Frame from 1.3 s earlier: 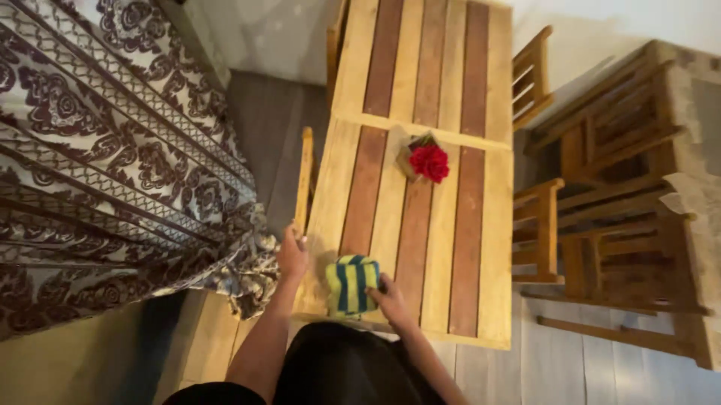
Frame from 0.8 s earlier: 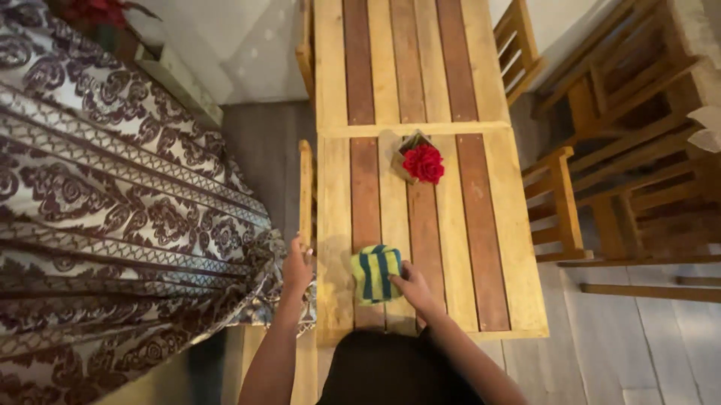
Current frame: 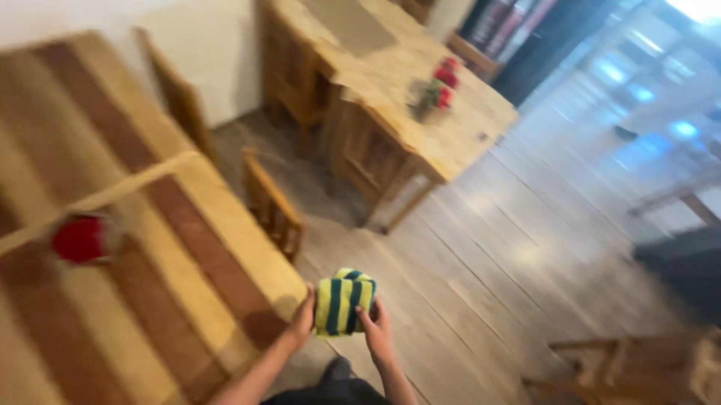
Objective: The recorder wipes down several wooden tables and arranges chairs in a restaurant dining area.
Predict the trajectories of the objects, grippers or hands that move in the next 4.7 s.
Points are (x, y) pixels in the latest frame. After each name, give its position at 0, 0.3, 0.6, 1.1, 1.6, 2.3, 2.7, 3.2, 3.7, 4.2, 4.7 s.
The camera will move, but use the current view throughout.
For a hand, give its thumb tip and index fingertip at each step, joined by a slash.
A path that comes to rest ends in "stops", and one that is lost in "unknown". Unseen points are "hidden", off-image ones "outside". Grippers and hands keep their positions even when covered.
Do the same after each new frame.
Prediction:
yellow and green striped cloth: (344, 303) (417, 289) (395, 265) (351, 141) (258, 189) (234, 223) (231, 227) (158, 205) (136, 176) (182, 187) (336, 222)
small box planter with red roses: (85, 239) (85, 239) (85, 239) (85, 239) (85, 239) (85, 239) (85, 239) (65, 243) (57, 198) (52, 188) (52, 188)
left hand: (311, 285)/(338, 290) (410, 283)/(410, 274) (395, 262)/(392, 255) (347, 140)/(342, 137) (248, 197)/(244, 200) (234, 232)/(229, 238) (236, 229)/(233, 246) (165, 208)/(165, 224) (138, 181)/(141, 200) (185, 191)/(190, 205) (353, 223)/(353, 234)
right hand: (358, 305)/(360, 297) (425, 300)/(427, 291) (409, 272)/(409, 262) (377, 142)/(371, 131) (286, 145)/(279, 149) (210, 176)/(205, 183) (186, 200)/(171, 211) (103, 207)/(70, 220) (91, 173)/(87, 184) (155, 155)/(147, 165) (296, 192)/(301, 205)

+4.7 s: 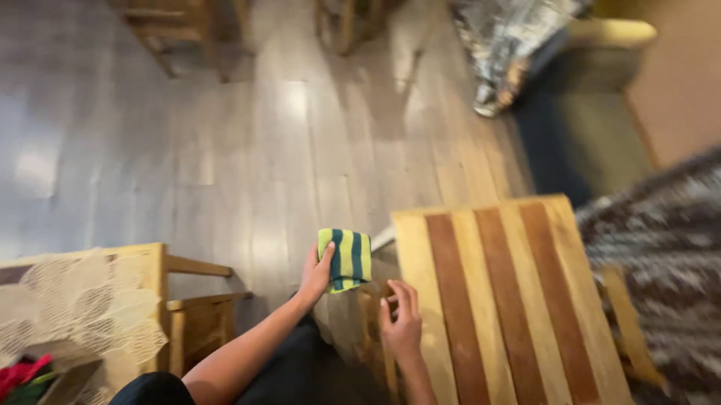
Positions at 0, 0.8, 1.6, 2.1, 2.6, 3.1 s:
yellow and green striped cloth: (346, 259) (239, 223) (321, 145) (345, 218) (369, 315) (374, 315)
wooden slat-back chair: (380, 340) (380, 340) (380, 340) (380, 340) (386, 358) (394, 350)
left hand: (333, 245)/(335, 239) (230, 221)/(234, 221) (320, 147)/(319, 140) (348, 213)/(356, 204) (379, 318)/(383, 299) (376, 313)/(385, 291)
right hand: (384, 301)/(391, 281) (250, 229)/(243, 203) (333, 153)/(349, 125) (364, 275)/(393, 275) (378, 379)/(407, 368) (387, 371)/(419, 362)

